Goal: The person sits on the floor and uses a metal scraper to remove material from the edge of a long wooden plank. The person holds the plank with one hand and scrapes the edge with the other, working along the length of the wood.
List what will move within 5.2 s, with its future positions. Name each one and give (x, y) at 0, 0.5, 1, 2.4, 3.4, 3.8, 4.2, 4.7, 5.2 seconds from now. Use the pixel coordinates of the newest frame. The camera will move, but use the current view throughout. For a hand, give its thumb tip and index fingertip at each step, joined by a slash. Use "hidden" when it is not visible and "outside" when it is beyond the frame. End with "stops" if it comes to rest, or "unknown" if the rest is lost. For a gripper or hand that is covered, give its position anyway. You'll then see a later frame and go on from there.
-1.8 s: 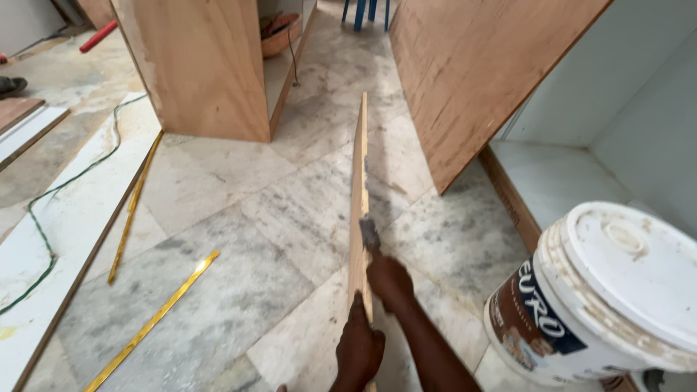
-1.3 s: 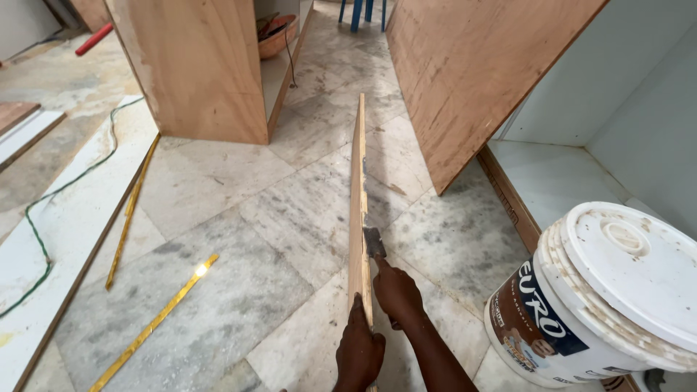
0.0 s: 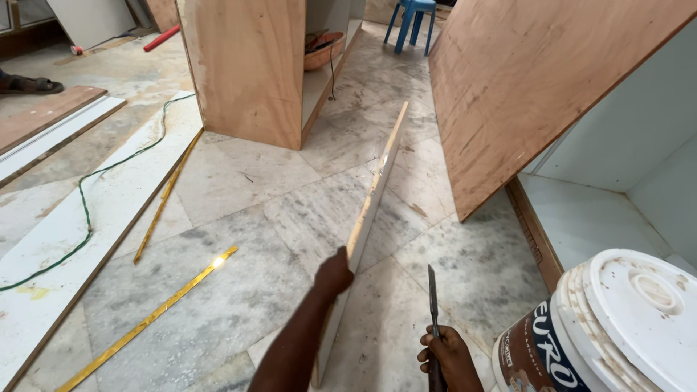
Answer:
long grey laminated plywood plank: (362, 234) (328, 247) (315, 266) (297, 315) (303, 306) (311, 304) (312, 300) (308, 307) (311, 307)
metal chisel scraper with dark handle: (435, 321) (405, 323) (399, 350) outside (299, 349) (341, 312) (341, 312) (349, 314) (344, 327)
left hand: (345, 271)/(343, 256) (281, 283)/(285, 260) (239, 323)/(256, 290) outside/(212, 376) outside/(211, 358) outside outside outside outside
right hand: (429, 334)/(428, 333) (402, 335)/(404, 342) (402, 365)/(400, 358) outside (307, 339)/(306, 333) (346, 289)/(350, 300) (345, 292)/(344, 298) (350, 288)/(352, 304) (347, 299)/(349, 309)

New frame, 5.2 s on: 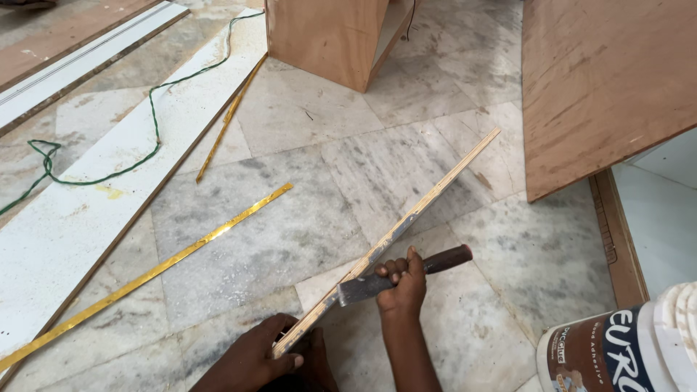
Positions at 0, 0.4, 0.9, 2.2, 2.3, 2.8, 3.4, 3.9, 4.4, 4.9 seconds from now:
left hand: (302, 357)/(296, 326) (302, 357)/(296, 324) (302, 357)/(299, 321) (302, 362)/(299, 322) (303, 362)/(300, 323) (306, 363)/(302, 320) (303, 366)/(297, 325) (303, 368)/(295, 323) stops

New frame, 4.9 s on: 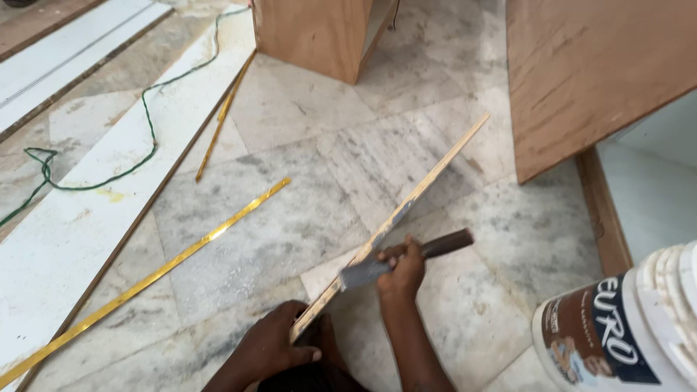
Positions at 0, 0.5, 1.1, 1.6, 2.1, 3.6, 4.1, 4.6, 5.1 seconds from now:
long grey laminated plywood plank: (381, 235) (355, 262) (346, 284) (351, 282) (363, 277) (370, 273) stops
metal chisel scraper with dark handle: (406, 258) (447, 272) (426, 255) (433, 258) (434, 251) (443, 254) (452, 250) (451, 251) (443, 252)
left hand: (315, 359)/(306, 316) (241, 375)/(256, 336) (271, 373)/(270, 338) (277, 361)/(287, 322) (296, 348)/(306, 314) stops
right hand: (409, 236)/(408, 249) (457, 248)/(450, 262) (434, 232)/(429, 244) (435, 237)/(434, 245) (440, 231)/(432, 246) (448, 230)/(447, 244) (458, 230)/(456, 241) (454, 231)/(454, 239) (446, 233)/(446, 243)

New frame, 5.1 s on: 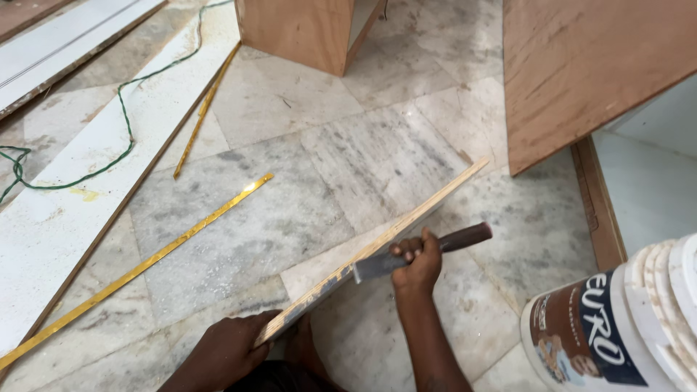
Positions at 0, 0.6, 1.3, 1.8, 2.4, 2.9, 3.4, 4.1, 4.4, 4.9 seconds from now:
metal chisel scraper with dark handle: (423, 252) (422, 256) (405, 260) (418, 264) (395, 265) (392, 267) (406, 265) (411, 265) (405, 268) (405, 268)
right hand: (426, 231)/(425, 242) (428, 234)/(426, 249) (409, 242)/(410, 250) (422, 242)/(422, 249) (399, 244)/(398, 252) (395, 246)/(395, 253) (408, 243)/(409, 256) (414, 243)/(413, 257) (410, 245)/(409, 263) (411, 242)/(409, 262)

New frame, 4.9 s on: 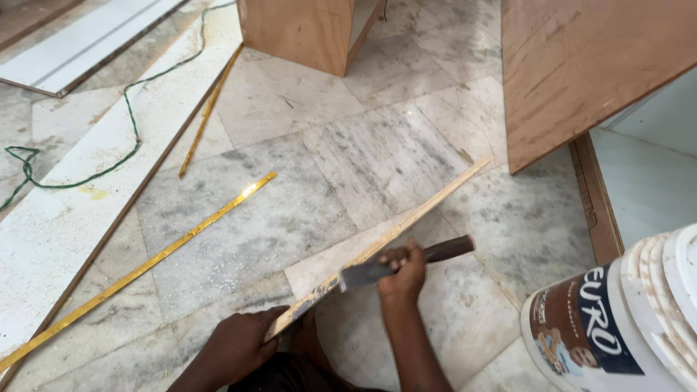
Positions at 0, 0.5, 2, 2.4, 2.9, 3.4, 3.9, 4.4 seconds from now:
long grey laminated plywood plank: (356, 262) (355, 263) (320, 320) (252, 319) (245, 320) (250, 320) (242, 323) (225, 331)
metal chisel scraper with dark handle: (407, 262) (406, 266) (415, 360) (405, 342) (374, 303) (372, 296) (339, 312) (297, 321)
left hand: (276, 342)/(288, 308) (274, 345)/(285, 309) (278, 360)/(276, 335) (188, 342)/(189, 317) (191, 342)/(166, 332) (192, 343)/(169, 329) (195, 347)/(171, 335) (197, 347)/(172, 337)
right hand: (413, 236)/(411, 256) (413, 242)/(410, 261) (418, 390)/(426, 361) (420, 367)/(409, 330) (400, 324)/(371, 297) (405, 314)/(369, 293) (381, 323)/(342, 311) (340, 332)/(300, 322)

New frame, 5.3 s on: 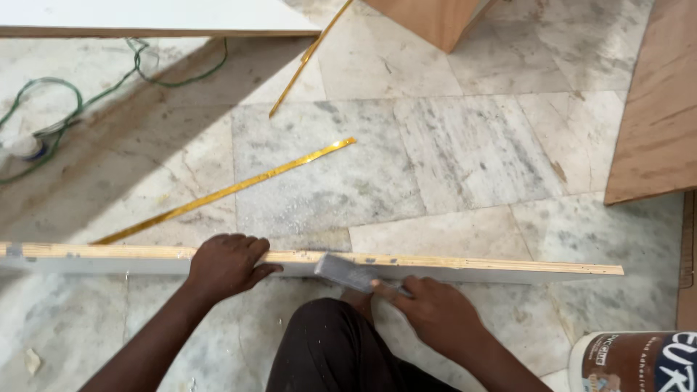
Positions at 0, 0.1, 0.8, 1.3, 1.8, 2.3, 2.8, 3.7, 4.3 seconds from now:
long grey laminated plywood plank: (300, 265) (302, 272) (299, 265) (296, 271) (347, 254) (366, 241) (379, 238) (436, 261) (436, 272)
metal chisel scraper with dark handle: (374, 283) (373, 288) (396, 279) (368, 288) (401, 289) (386, 250) (407, 235) (442, 319) (434, 323)
left hand: (277, 279)/(258, 262) (278, 275)/(258, 259) (282, 276)/(260, 261) (285, 275)/(262, 260) (338, 242)/(309, 236) (366, 218)/(343, 220) (372, 225)/(346, 227) (390, 281)/(377, 266) (407, 292)/(407, 263)
right hand: (409, 308)/(377, 284) (411, 310)/(376, 288) (432, 301)/(394, 276) (402, 311)/(369, 287) (393, 321)/(402, 291) (377, 277)/(386, 251) (392, 257)/(406, 237) (422, 350)/(435, 317) (412, 356)/(442, 320)

